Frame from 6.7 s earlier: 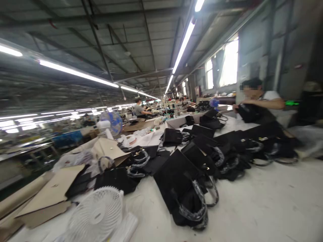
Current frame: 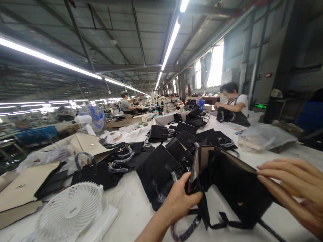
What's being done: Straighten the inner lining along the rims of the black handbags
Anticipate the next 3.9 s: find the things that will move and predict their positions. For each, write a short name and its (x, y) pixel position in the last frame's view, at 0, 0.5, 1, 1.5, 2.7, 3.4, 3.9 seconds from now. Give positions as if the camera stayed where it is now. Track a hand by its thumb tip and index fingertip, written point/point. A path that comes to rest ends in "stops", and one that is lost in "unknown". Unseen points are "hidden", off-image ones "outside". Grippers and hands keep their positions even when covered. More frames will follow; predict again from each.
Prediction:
black handbag with inner lining: (230, 188) (218, 203) (223, 208) (222, 207) (214, 200) (217, 199) (214, 195)
left hand: (201, 195)/(202, 181) (188, 195)/(190, 182) (189, 185)/(191, 182) (187, 183)/(191, 180) (184, 173)/(188, 175) (186, 172)/(189, 176) (196, 170)/(191, 166)

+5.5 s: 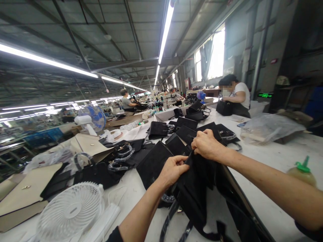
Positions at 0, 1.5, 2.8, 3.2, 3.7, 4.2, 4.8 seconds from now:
black handbag with inner lining: (209, 192) (221, 203) (232, 186) (233, 184) (228, 182) stops
left hand: (188, 168)/(192, 162) (213, 179)/(211, 175) (215, 148)/(211, 151) (214, 147)/(210, 150) (213, 147)/(209, 149) (213, 149)/(209, 149) (207, 149)/(205, 150)

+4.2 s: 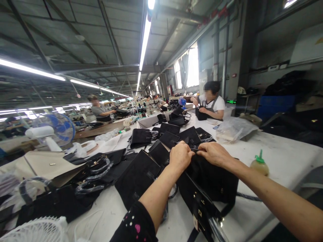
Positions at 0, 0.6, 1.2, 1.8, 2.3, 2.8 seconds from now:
black handbag with inner lining: (208, 183) (209, 185) (210, 185) (207, 189) stops
left hand: (194, 154)/(190, 154) (189, 155)/(187, 156) (186, 153)/(185, 155) (180, 162)/(179, 157) (182, 160)/(180, 158) (181, 159)/(179, 158)
right hand: (199, 152)/(200, 154) (201, 153)/(203, 156) (195, 151)/(197, 153) (195, 151)/(196, 154) (190, 152)/(187, 152) (186, 155)/(186, 155)

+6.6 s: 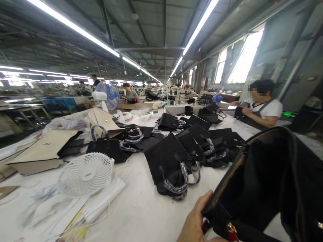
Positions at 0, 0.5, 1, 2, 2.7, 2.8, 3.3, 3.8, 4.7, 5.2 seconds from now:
black handbag with inner lining: (265, 192) (244, 203) (228, 204) (228, 211) (228, 209) (227, 207) (226, 206) (225, 204) (224, 198) (225, 200)
left hand: outside/(212, 193) (186, 209)/(198, 209) (185, 205)/(195, 187) (190, 184)/(190, 179) (197, 179)/(194, 183) (195, 177)/(193, 182) (195, 178)/(193, 184) (196, 179)/(193, 185) (214, 177)/(211, 183) (216, 177)/(213, 185)

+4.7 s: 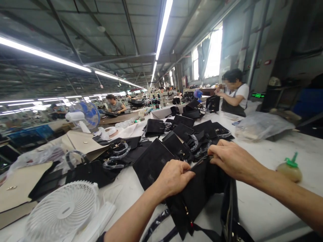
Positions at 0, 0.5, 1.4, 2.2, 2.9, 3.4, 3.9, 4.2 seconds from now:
black handbag with inner lining: (204, 192) (206, 193) (206, 192) (205, 192) (205, 161) (195, 170) (208, 189) (223, 185)
left hand: (193, 174)/(192, 181) (194, 174)/(193, 182) (204, 160)/(199, 168) (205, 160)/(205, 162) (190, 155)/(192, 158) (186, 154)/(191, 154) (188, 159)/(195, 145) (204, 160)/(217, 149)

